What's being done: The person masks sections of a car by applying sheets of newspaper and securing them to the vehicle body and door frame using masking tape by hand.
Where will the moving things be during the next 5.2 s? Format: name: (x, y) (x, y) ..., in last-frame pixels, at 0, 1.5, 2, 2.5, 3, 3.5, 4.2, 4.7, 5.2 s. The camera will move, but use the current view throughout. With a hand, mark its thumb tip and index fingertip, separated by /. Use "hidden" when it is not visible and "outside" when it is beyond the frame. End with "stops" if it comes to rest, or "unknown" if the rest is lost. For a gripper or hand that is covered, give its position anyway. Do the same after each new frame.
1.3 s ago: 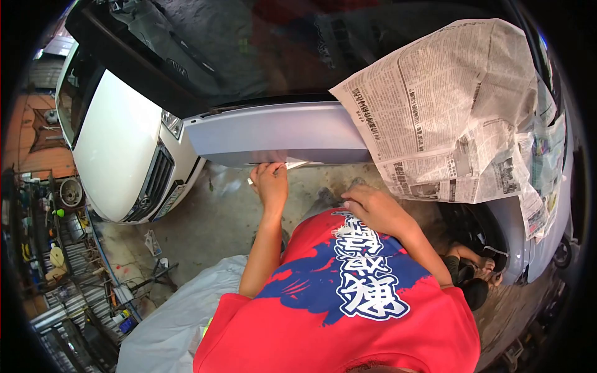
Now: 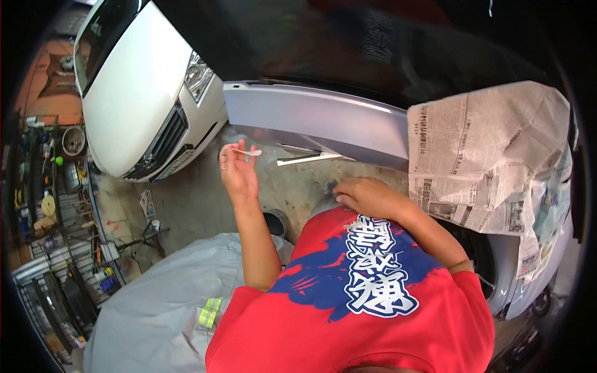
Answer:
masking tape strip: (248, 152) (420, 199) (491, 221) (526, 224) (518, 231) (524, 227) (550, 196) (562, 176) (558, 171)
large newspaper sheet: (485, 157) (485, 157) (485, 157) (485, 157) (485, 157) (485, 157) (485, 157) (499, 136) (493, 139)
left hand: (227, 149)/(231, 147) (411, 201)/(427, 188) (485, 221)/(485, 218) (524, 221)/(526, 217) (519, 235)/(526, 207) (526, 225)/(528, 210) (555, 215)/(560, 206) (563, 183)/(559, 173) (559, 176)/(555, 170)
right hand: (341, 199)/(339, 193) (426, 207)/(439, 185) (497, 229)/(499, 225) (525, 233)/(528, 220) (516, 232)/(512, 232) (528, 232)/(527, 230) (558, 212)/(557, 208) (560, 183)/(557, 179) (559, 175)/(556, 174)

